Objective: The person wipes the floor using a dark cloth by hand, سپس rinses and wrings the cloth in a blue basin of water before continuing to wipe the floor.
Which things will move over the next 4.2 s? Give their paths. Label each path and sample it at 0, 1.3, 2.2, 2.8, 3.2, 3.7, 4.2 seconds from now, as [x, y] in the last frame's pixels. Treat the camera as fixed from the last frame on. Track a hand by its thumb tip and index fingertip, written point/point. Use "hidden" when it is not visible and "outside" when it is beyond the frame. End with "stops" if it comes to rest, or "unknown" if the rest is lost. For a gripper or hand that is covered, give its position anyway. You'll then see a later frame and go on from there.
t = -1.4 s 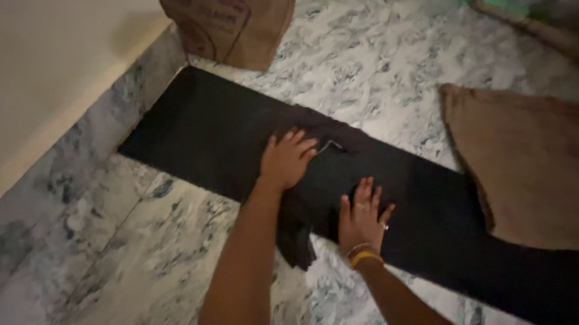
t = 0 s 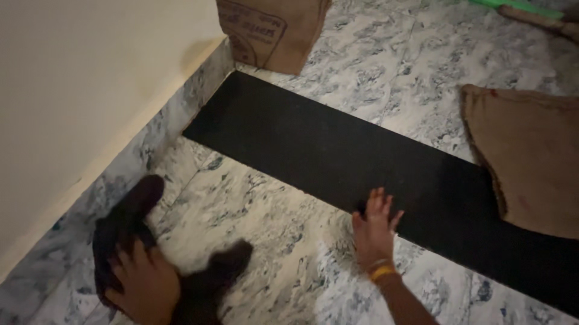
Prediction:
dark cloth: [158, 257] outside outside [179, 227] [127, 323] outside outside
left hand: [158, 252]/[138, 242] outside/[443, 319] outside/[449, 317] [182, 209]/[173, 186] [121, 308]/[92, 303] outside outside
right hand: [354, 213]/[376, 191] outside outside/[469, 311] [275, 263]/[281, 235] [287, 312]/[288, 277] outside outside

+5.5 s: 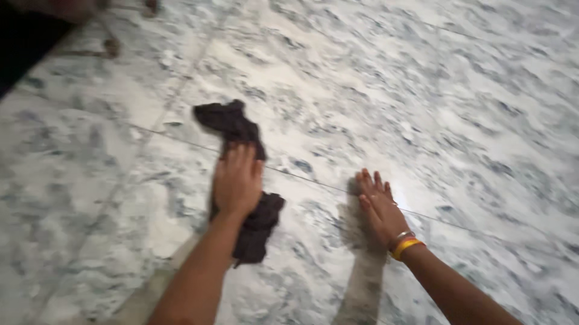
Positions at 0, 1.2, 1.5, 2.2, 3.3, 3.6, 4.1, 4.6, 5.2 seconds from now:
dark cloth: [244, 181] [341, 236] [357, 234] [358, 209] [301, 276] [411, 268] [378, 265] [119, 306] outside
left hand: [261, 161]/[250, 145] [336, 210]/[334, 189] [369, 216]/[367, 197] [379, 195]/[381, 172] [313, 259]/[302, 241] [432, 279]/[433, 252] [390, 274]/[393, 250] [103, 300]/[84, 282] outside
right hand: [364, 198]/[362, 174] [406, 227]/[403, 219] [435, 230]/[430, 220] [410, 193]/[411, 173] [454, 251]/[445, 223] [448, 228]/[446, 206] [399, 216]/[397, 199] [223, 265]/[221, 225] outside

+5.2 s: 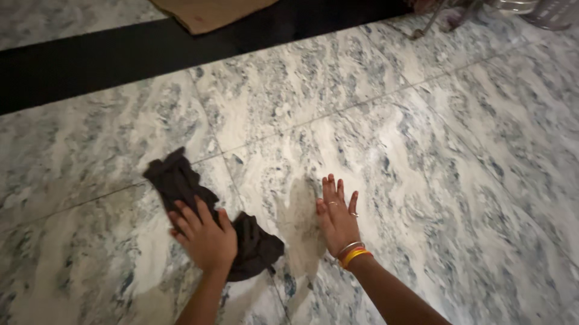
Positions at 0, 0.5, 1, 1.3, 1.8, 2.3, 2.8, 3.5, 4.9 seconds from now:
dark cloth: [214, 217] [339, 209] [363, 224] [360, 216] [484, 306] outside [302, 285] outside [107, 292]
left hand: [220, 213]/[196, 199] [353, 210]/[352, 189] [364, 209]/[366, 183] [372, 200]/[363, 177] [522, 317]/[536, 304] outside [300, 273]/[295, 250] outside [100, 291]/[80, 278]
right hand: [319, 203]/[328, 178] [421, 255]/[434, 237] [501, 312]/[521, 299] outside/[517, 317] outside outside outside outside [281, 290]/[285, 259]

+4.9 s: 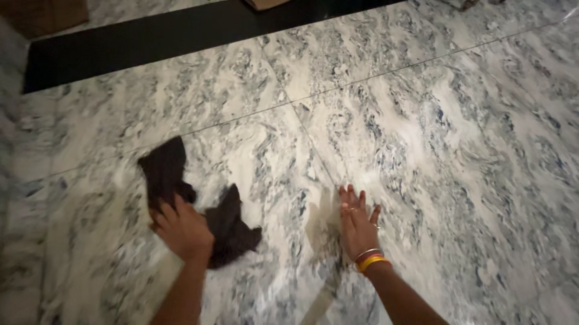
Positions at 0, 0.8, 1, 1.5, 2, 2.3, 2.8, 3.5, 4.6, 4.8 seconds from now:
dark cloth: [194, 208] [204, 214] [208, 199] [445, 304] outside [314, 264] [280, 262] [309, 203] [77, 256] [69, 317]
left hand: [190, 205]/[175, 194] [220, 208]/[192, 195] [230, 192]/[210, 173] outside/[475, 306] outside [311, 262]/[313, 245] [300, 272]/[303, 234] [319, 194]/[322, 180] [65, 245]/[44, 235] [68, 312]/[39, 302]
right hand: [342, 208]/[342, 187] [351, 223]/[353, 203] [380, 238]/[382, 218] outside outside [403, 305]/[408, 278] [381, 268]/[385, 243] [325, 195]/[336, 174] [158, 270]/[167, 238] [169, 282]/[180, 247]

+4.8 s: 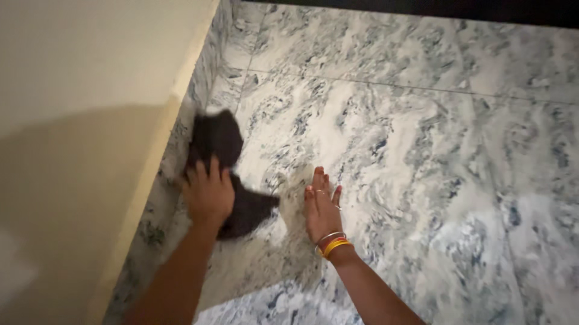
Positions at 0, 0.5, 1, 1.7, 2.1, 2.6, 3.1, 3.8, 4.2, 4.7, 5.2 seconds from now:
dark cloth: [224, 176] [225, 217] [265, 132] [429, 246] [453, 300] [319, 190] [216, 227] [225, 269] [207, 288] [207, 304] [329, 323]
left hand: [226, 172]/[212, 155] [240, 201]/[216, 183] [273, 112]/[265, 101] [461, 260]/[472, 241] outside/[500, 306] [320, 176]/[315, 155] [212, 221]/[196, 202] [224, 248]/[206, 230] [199, 278]/[183, 257] [207, 293]/[194, 279] [342, 314]/[332, 284]
right hand: [307, 190]/[319, 169] [323, 184]/[336, 164] [421, 170]/[425, 154] [497, 282]/[517, 276] [473, 304]/[490, 289] [355, 227]/[369, 208] [298, 229]/[297, 229] [299, 256]/[298, 252] [290, 268]/[294, 263] [388, 297]/[385, 296] [394, 319]/[389, 313]

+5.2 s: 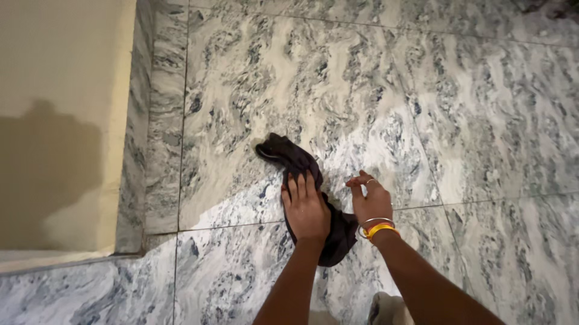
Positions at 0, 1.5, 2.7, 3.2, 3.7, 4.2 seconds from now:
dark cloth: [309, 200] [433, 202] [373, 214] [274, 255] outside hidden
left hand: [317, 191]/[306, 172] [448, 193]/[447, 185] [455, 220]/[447, 192] [353, 283]/[321, 230] outside unknown
right hand: [354, 182]/[350, 182] [476, 232]/[484, 209] [388, 154]/[377, 147] [273, 168]/[259, 173] [95, 303]/[116, 312] outside

